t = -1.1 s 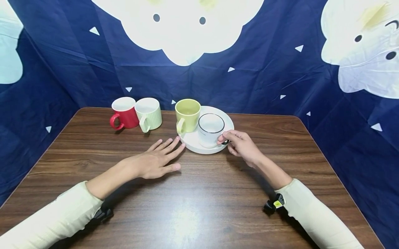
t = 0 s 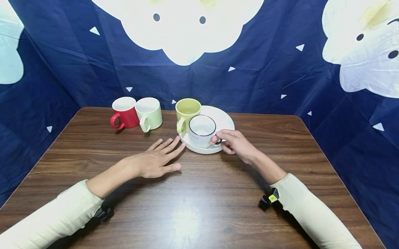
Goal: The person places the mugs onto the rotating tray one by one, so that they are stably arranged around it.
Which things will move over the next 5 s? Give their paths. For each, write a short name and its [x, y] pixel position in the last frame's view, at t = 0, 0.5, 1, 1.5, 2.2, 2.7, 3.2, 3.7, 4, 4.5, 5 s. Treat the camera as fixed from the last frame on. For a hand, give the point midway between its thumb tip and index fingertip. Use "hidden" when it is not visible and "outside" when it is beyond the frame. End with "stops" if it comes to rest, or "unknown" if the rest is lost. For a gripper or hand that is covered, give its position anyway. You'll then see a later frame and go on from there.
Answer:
right hand: [210, 139] [209, 138] [209, 137] [223, 129] [234, 124] [232, 122] [227, 124] [229, 127] [229, 129] [230, 130] [229, 134]

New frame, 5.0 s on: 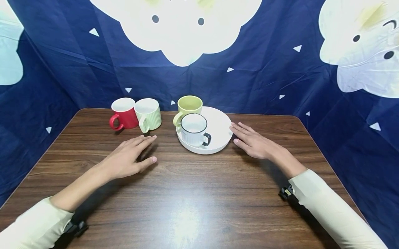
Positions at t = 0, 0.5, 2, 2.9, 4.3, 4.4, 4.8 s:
left hand: [150, 148] [141, 138] [138, 124] [143, 119] [141, 121] stops

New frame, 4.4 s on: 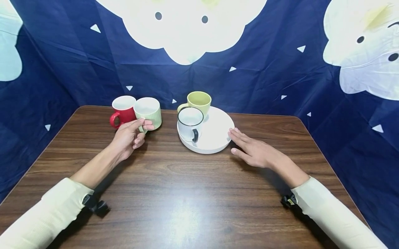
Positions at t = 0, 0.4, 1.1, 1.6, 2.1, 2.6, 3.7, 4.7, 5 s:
pale green ribbed mug: [147, 114] [147, 116] [146, 119] [147, 121] [148, 122] [148, 123] [149, 128] [153, 130] [153, 130]
left hand: [142, 120] [141, 123] [140, 127] [141, 129] [141, 131] [141, 134] [140, 138] [144, 142] [144, 143]

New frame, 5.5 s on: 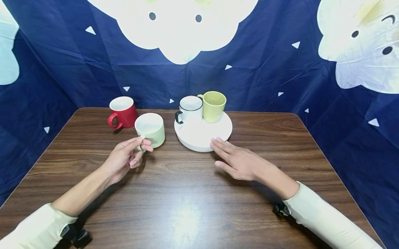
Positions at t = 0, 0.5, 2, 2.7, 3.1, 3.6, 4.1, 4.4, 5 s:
pale green ribbed mug: [150, 130] [150, 130] [153, 128] [158, 125] [162, 124] [168, 122] [173, 120] [177, 119] [183, 119]
left hand: [141, 142] [141, 143] [143, 141] [148, 138] [152, 136] [157, 133] [163, 131] [167, 130] [173, 129]

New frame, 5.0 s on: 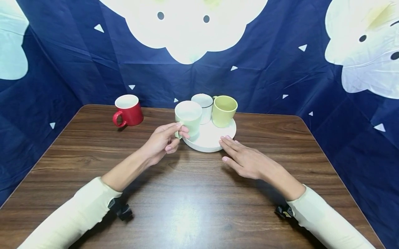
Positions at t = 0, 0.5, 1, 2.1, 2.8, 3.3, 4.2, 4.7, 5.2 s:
pale green ribbed mug: [188, 118] [192, 118] [194, 120] stops
left hand: [179, 128] [183, 126] [186, 128] [194, 132] [197, 133] [189, 135] [171, 134] [161, 132] [152, 132]

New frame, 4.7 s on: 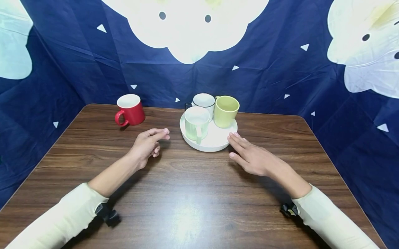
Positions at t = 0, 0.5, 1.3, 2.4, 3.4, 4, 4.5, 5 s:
left hand: [163, 132] [153, 131] [136, 130] [118, 126] [109, 120] [109, 118] [111, 118] [115, 115]

